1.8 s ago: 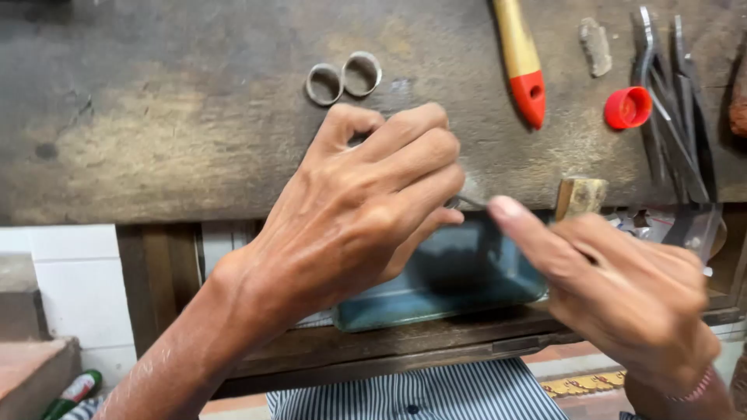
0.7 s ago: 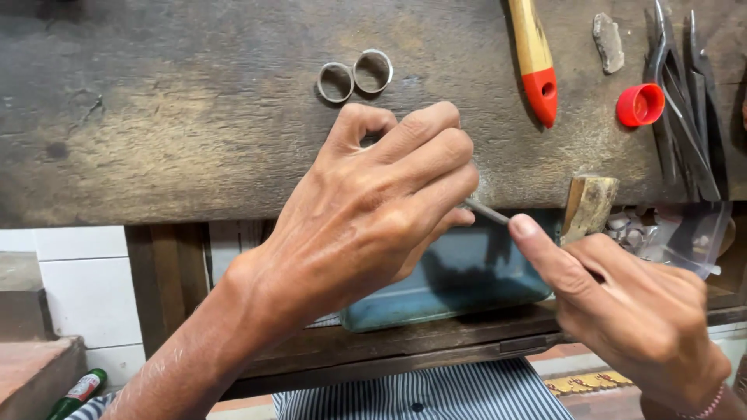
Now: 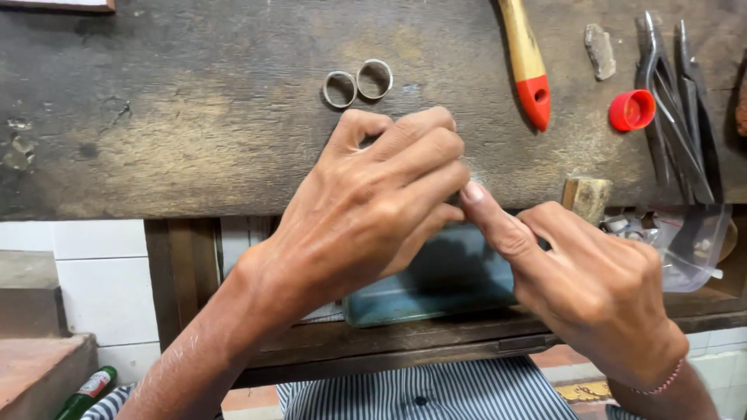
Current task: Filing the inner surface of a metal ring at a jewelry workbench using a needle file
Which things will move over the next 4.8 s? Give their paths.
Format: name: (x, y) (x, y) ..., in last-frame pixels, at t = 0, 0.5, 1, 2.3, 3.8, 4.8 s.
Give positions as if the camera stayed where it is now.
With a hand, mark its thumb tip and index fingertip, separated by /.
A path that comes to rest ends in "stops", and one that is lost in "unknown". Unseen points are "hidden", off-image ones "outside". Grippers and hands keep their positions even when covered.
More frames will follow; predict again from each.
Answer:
gray metal needle file: (489, 208) (493, 205) hidden hidden (514, 196) (475, 211)
wide silver ring: hidden (460, 199) hidden hidden (467, 185) (460, 192)
left hand: (453, 202)/(448, 188) (465, 198)/(460, 185) (469, 184)/(464, 177) (464, 180)/(456, 180) (487, 205)/(474, 172) (465, 188)/(454, 185)
right hand: (529, 210)/(472, 187) (576, 243)/(532, 220) (550, 208)/(483, 188) (533, 212)/(475, 188) (562, 243)/(549, 213) (554, 246)/(508, 222)

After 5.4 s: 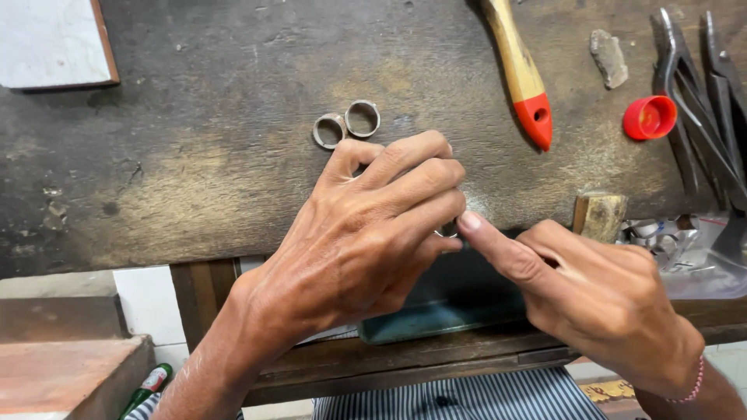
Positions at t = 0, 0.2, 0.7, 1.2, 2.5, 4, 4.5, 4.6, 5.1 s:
left hand: (440, 216)/(446, 218) (452, 227)/(443, 219) (458, 227)/(447, 217) (450, 224)/(443, 214) (464, 231)/(447, 217) (456, 224)/(450, 215) (456, 219)/(446, 217) (454, 219)/(447, 216) (450, 224)/(450, 218)
right hand: (536, 239)/(468, 219) (550, 280)/(516, 251) (551, 268)/(506, 244) (540, 261)/(484, 235) (554, 269)/(495, 243) (530, 247)/(475, 221) (536, 243)/(479, 221) (533, 245)/(480, 221) (534, 244)/(467, 222)

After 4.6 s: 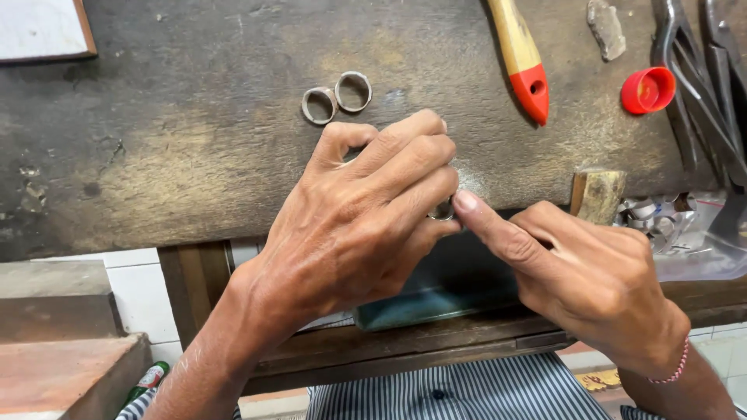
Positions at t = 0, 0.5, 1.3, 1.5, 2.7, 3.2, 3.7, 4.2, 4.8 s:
gray metal needle file: hidden hidden (456, 210) (461, 205) hidden (467, 203) (488, 206) (462, 202) (465, 202)
left hand: (442, 197)/(435, 194) (438, 202)/(438, 196) (457, 203)/(440, 193) (456, 202)/(436, 193) (445, 205)/(434, 194) (453, 206)/(433, 191) (462, 201)/(438, 188) (458, 207)/(438, 190) (450, 203)/(433, 192)
right hand: (522, 223)/(468, 199) (524, 222)/(456, 201) (534, 235)/(473, 210) (547, 228)/(484, 213) (535, 219)/(463, 201) (553, 232)/(499, 210) (599, 239)/(537, 216) (543, 223)/(483, 206) (549, 228)/(494, 208)

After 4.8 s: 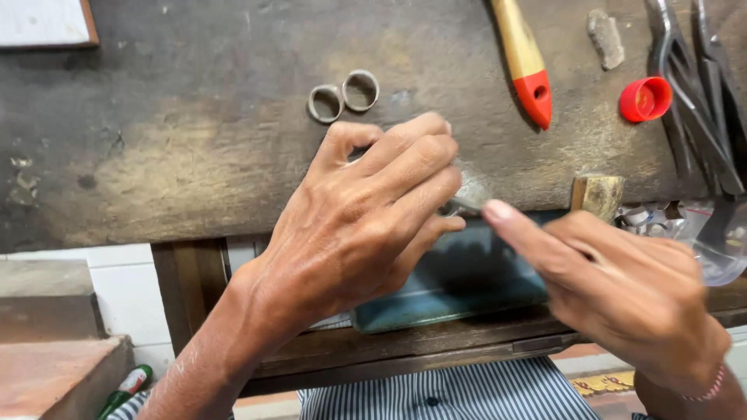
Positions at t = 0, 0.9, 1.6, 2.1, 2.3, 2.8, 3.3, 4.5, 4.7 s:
gray metal needle file: (469, 204) (464, 207) (458, 205) (461, 205) (534, 216) (538, 256) (539, 261) (534, 265) (530, 254)
wide silver ring: (448, 209) (445, 211) (450, 211) (447, 210) (453, 209) (540, 275) (551, 274) (531, 263) (535, 265)
left hand: (455, 204)/(440, 193) (457, 207)/(436, 196) (457, 201)/(438, 197) (462, 209)/(442, 195) (474, 217)/(452, 198) (547, 283)/(545, 263) (544, 292)/(548, 261) (520, 282)/(530, 239) (524, 285)/(529, 250)
right hand: (552, 230)/(499, 210) (566, 231)/(489, 210) (545, 221)/(473, 204) (544, 221)/(482, 203) (583, 242)/(577, 212) (539, 266)/(535, 243) (545, 276)/(543, 249) (539, 269)/(547, 257) (531, 269)/(548, 240)

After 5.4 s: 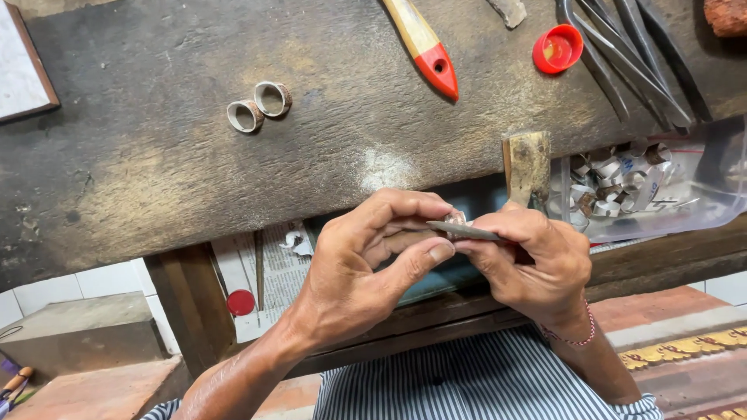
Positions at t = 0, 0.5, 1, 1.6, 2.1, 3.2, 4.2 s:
gray metal needle file: (470, 231) (472, 235) (470, 237) (467, 237) (465, 231) (461, 223) (458, 218)
wide silver ring: (454, 222) (456, 225) (454, 225) (452, 225) (445, 230) (446, 239) (456, 247)
left hand: (441, 250)/(442, 215) (446, 252)/(447, 219) (440, 246)/(444, 214) (442, 244)/(452, 210) (448, 249)/(449, 209) (453, 260)/(444, 213) (465, 270)/(459, 235)
right hand: (462, 239)/(473, 231) (463, 248)/(478, 230) (466, 248)/(481, 232) (469, 243)/(477, 227) (474, 234)/(476, 222) (471, 236)/(473, 221) (475, 235)/(476, 215)

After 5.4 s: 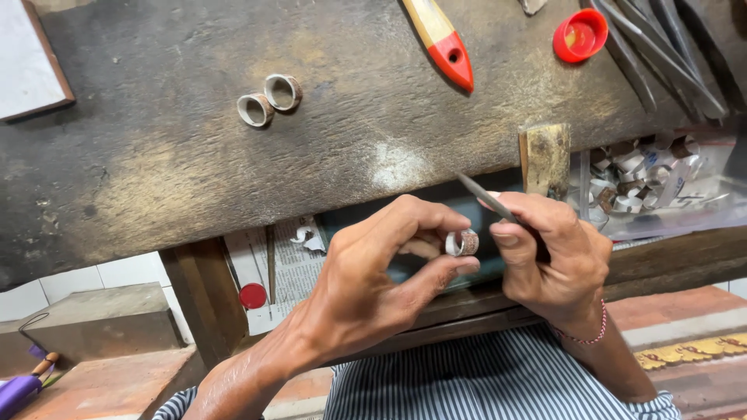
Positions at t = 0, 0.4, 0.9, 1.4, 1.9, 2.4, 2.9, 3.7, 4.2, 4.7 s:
gray metal needle file: (491, 202) (465, 173) (440, 178) (444, 192) (421, 210) (413, 205) (420, 208) (415, 207) (409, 197) (423, 208)
wide silver ring: (462, 243) (388, 203) (377, 192) (371, 190) (366, 188) (378, 190) (379, 192) (383, 193) (372, 189) (384, 189)
left hand: (470, 264)/(463, 230) (379, 198)/(382, 181) (379, 201)/(373, 180) (381, 197)/(366, 176) (370, 203)/(366, 184) (386, 201)/(365, 189) (385, 194)/(369, 193) (387, 202)/(372, 194) (387, 196)/(370, 178) (391, 192)/(373, 183)
right hand: (505, 225)/(507, 203) (496, 224)/(498, 181) (489, 224)/(464, 195) (496, 229)/(469, 206) (486, 246)/(453, 219) (484, 234)/(436, 208) (498, 231)/(446, 209) (492, 235)/(441, 211) (485, 226)/(440, 200) (511, 254)/(456, 220)

